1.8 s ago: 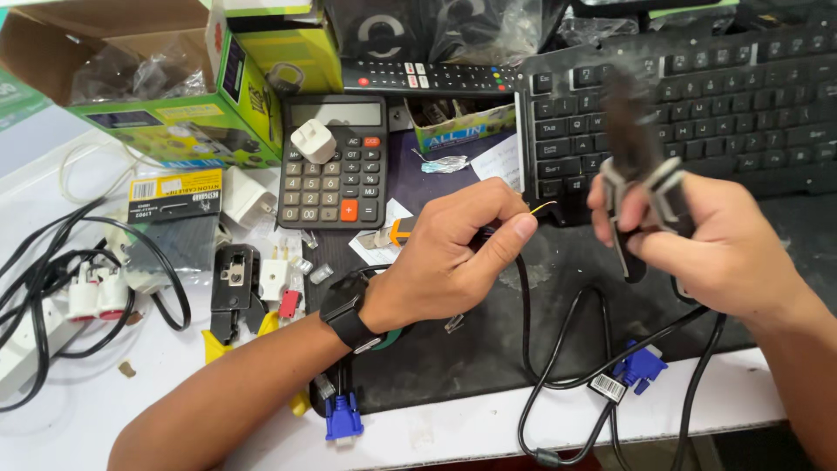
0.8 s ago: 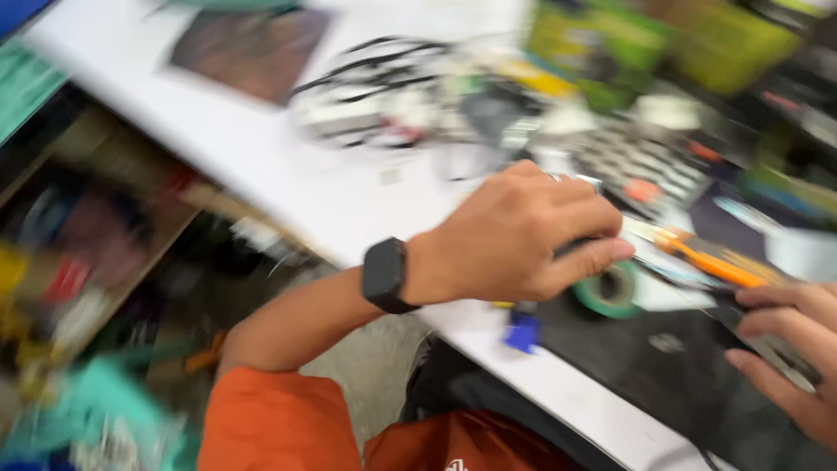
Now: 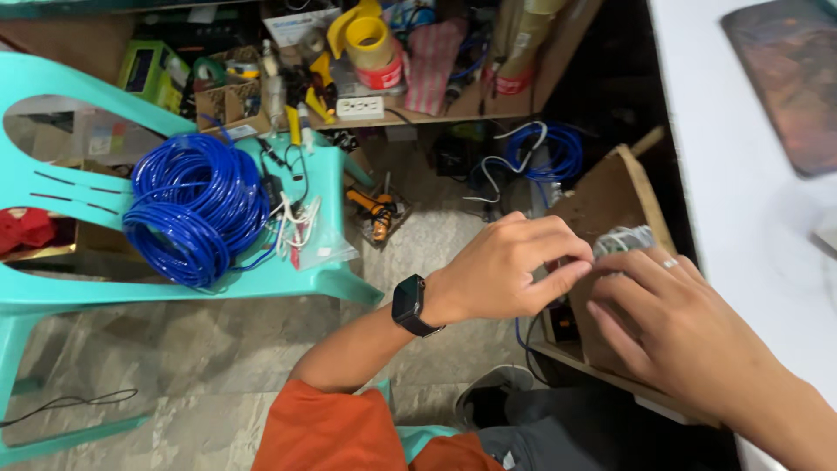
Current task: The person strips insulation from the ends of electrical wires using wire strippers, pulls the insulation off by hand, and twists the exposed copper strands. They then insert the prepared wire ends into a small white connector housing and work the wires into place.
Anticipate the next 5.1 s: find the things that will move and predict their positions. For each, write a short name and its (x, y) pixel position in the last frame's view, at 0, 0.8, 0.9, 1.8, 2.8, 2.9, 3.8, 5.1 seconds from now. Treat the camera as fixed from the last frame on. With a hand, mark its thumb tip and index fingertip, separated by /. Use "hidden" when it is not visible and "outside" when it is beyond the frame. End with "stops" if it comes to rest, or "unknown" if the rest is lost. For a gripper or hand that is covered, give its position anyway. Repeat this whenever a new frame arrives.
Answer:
bundle of multicoloured wires: hidden hidden hidden hidden hidden hidden (433, 113) (455, 54)
pink striped bag: (432, 65) (432, 65) (432, 65) (432, 65) (432, 65) (432, 65) (445, 51) hidden
left hand: (581, 272)/(581, 265) (457, 206)/(457, 199) (451, 207)/(451, 198) (403, 13)/outside (429, 100)/(428, 92) (433, 103)/(435, 96) (408, 110)/(421, 120) (444, 17)/(455, 29)
right hand: (601, 317)/(600, 292) (495, 227)/(487, 192) (487, 221)/(479, 181) (429, 174)/(434, 116) (444, 103)/(437, 120) (443, 103)/(436, 121) (446, 121)/(446, 119) (473, 92)/(455, 112)

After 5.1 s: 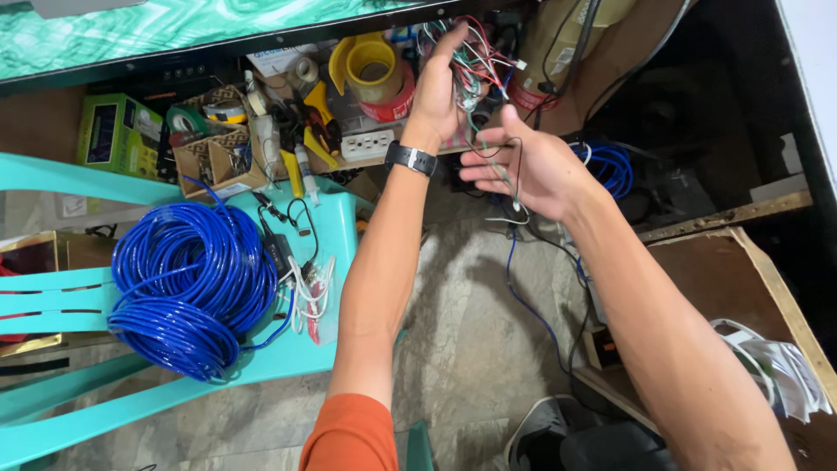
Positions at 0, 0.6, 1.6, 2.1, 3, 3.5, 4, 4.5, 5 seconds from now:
bundle of multicoloured wires: (476, 72) (487, 111) (782, 78) (706, 96) (585, 124) (648, 58) outside hidden outside
black power adapter: hidden hidden (460, 76) (428, 79) (444, 70) (447, 80) (447, 80) (447, 80) hidden
left hand: (459, 26)/(472, 39) (434, 9)/(440, 21) (476, 70)/(460, 31) (460, 107)/(454, 69) (444, 88)/(437, 64) (674, 91)/(665, 14) outside unknown
right hand: (506, 120)/(483, 142) (549, 135)/(547, 149) outside outside (688, 67)/(647, 98) (709, 50)/(691, 95) outside unknown

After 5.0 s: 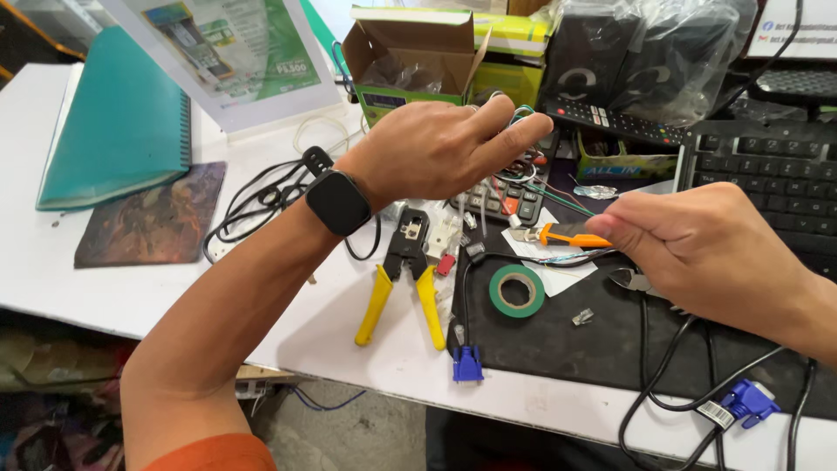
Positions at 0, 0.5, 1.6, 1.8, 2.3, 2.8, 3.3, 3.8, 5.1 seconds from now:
bundle of multicoloured wires: (521, 157) (534, 184) (622, 210) (627, 231) (623, 235) (658, 230) (641, 245) (627, 220) (560, 222)
left hand: (506, 150)/(546, 115) (510, 205)/(549, 146) (597, 221)/(589, 206) (601, 231)/(596, 216) (582, 235)/(589, 222) (569, 174)/(537, 165) (607, 276)/(641, 233) (619, 264)/(639, 249) (549, 207)/(554, 200)
right hand: (598, 226)/(615, 232) (649, 265)/(654, 265) (659, 251)/(667, 205) (671, 246)/(676, 232) (660, 263)/(662, 255) (710, 253)/(701, 255) (693, 281)/(662, 273) (693, 288)/(668, 295) (747, 280)/(751, 263)

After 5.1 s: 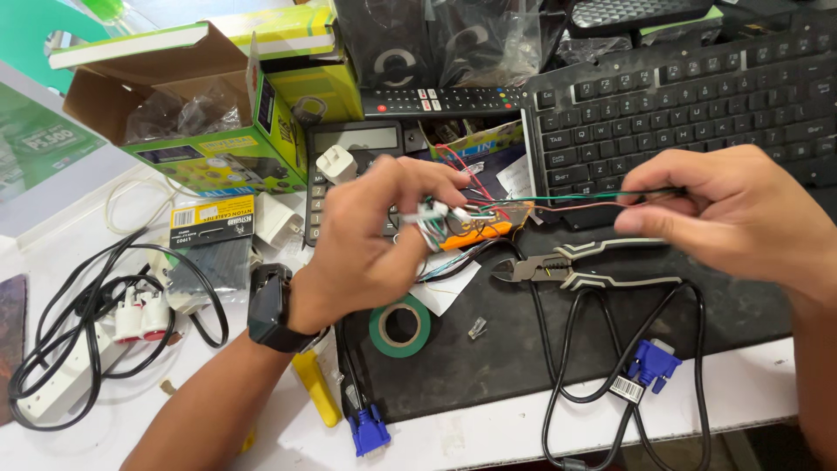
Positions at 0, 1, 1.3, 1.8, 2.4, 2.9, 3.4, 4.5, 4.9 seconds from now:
bundle of multicoloured wires: (438, 220) (205, 147) (297, 138) (504, 209) (312, 159) (332, 146) (295, 144) (409, 134) (393, 143)
green and brown wire pair with white connector: (588, 200) (679, 85) (773, 66) (611, 182) (719, 45) (512, 311) stops
orange utility knife: (471, 233) (471, 233) (471, 233) (471, 233) (451, 248) (438, 251) stops
left hand: (409, 219)/(407, 214) (177, 76)/(158, 71) (249, 86)/(246, 61) (542, 253)/(537, 160) (267, 58)/(261, 114) (228, 18)/(235, 71) (224, 31)/(208, 61) (471, 149)/(458, 84) (317, 43)/(362, 98)
right hand: (632, 218)/(631, 199) (815, 86)/(786, 107) outside/(826, 124) (797, 145)/(732, 167) (811, 122)/(827, 140) (538, 255)/(539, 172) (451, 201)/(425, 197) (433, 122)/(440, 95) (387, 224)/(405, 51)

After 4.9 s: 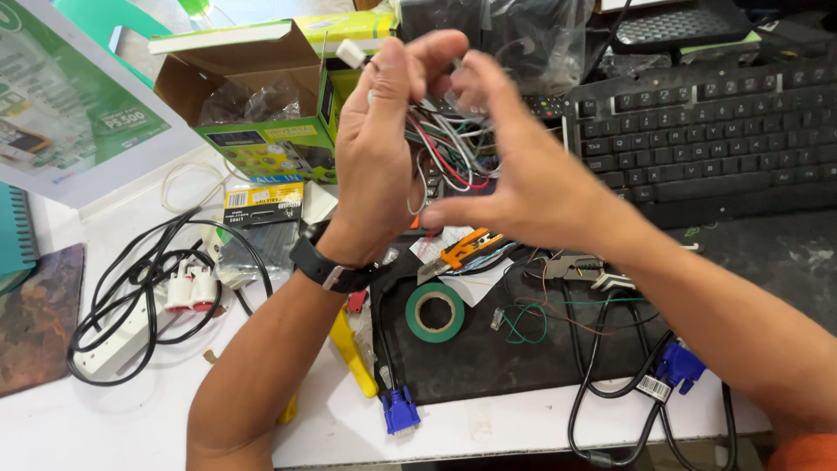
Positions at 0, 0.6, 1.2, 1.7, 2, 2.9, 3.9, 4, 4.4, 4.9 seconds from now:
bundle of multicoloured wires: (445, 137) (338, 175) outside outside outside outside outside outside hidden hidden
left hand: (385, 42)/(418, 96) (408, 202)/(340, 138) (14, 429)/outside outside outside outside outside outside (281, 211)/(281, 204) (576, 305)/(572, 290)
right hand: (430, 214)/(463, 54) (426, 170)/(417, 186) outside outside outside outside outside/(0, 460) (46, 405)/(48, 395) (379, 199)/(375, 187) (629, 246)/(620, 236)

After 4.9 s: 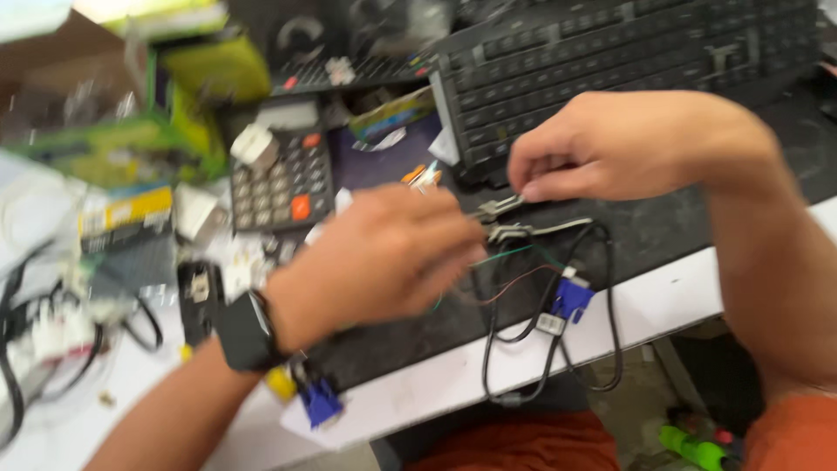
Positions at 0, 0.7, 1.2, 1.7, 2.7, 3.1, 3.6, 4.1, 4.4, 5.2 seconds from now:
green and brown wire pair with white connector: (504, 268) hidden hidden (477, 257) (476, 241) (478, 245) (391, 42) (384, 77) (410, 62) (331, 148)
left hand: (473, 263)/(467, 250) (532, 286)/(533, 270) (534, 287)/(542, 274) (513, 145)/(512, 131) (482, 116)/(496, 96) (510, 122)/(519, 105) outside outside outside (322, 7)/(341, 14)
right hand: (522, 194)/(515, 185) (494, 147)/(493, 144) (492, 137)/(491, 139) (523, 113)/(488, 126) (518, 122)/(528, 122) (514, 134)/(504, 127) (525, 131)/(518, 159) (543, 173)/(559, 206) (575, 144)/(584, 168) (544, 166)/(520, 186)

